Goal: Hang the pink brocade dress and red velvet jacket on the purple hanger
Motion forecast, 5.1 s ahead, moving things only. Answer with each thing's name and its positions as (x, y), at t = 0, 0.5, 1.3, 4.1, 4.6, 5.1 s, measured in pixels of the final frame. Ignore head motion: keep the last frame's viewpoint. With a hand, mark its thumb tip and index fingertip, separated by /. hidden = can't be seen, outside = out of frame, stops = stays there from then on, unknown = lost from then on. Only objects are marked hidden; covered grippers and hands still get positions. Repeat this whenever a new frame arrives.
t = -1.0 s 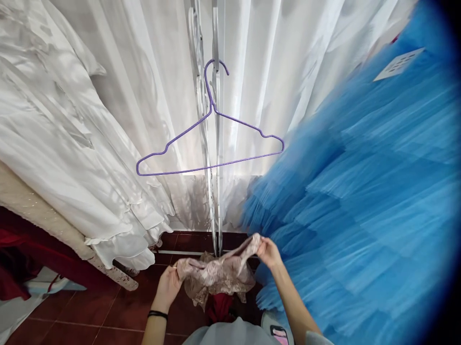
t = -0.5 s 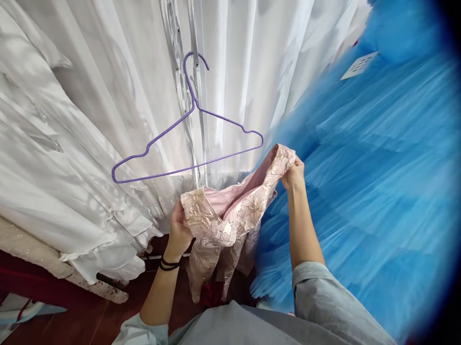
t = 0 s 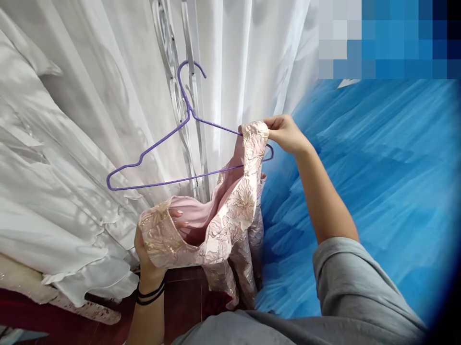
pink brocade dress: (225, 230) (195, 230) (180, 233) (197, 226) stops
red velvet jacket: (215, 303) (215, 303) hidden (222, 304) (270, 237) (256, 230)
left hand: (145, 218)/(164, 209) (107, 209)/(90, 200) (133, 150)/(129, 157) (223, 314)/(224, 301) (219, 288)/(222, 247) (169, 247)/(171, 247)
right hand: (250, 138)/(255, 130) (239, 141)/(246, 144) (233, 154)/(239, 156) (208, 282)/(216, 285) unknown

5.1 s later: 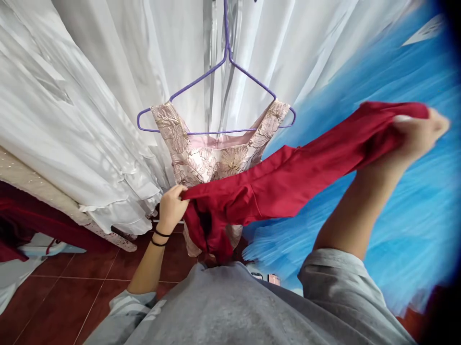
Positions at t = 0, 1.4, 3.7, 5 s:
red velvet jacket: (270, 187) (200, 217) (288, 121) (251, 145)
left hand: (187, 195)/(188, 195) (163, 193)/(156, 195) (250, 105)/(241, 102) (210, 109)/(198, 110)
right hand: (396, 109)/(377, 124) (252, 182)/(240, 166) (311, 90)/(308, 87) (251, 91)/(252, 61)

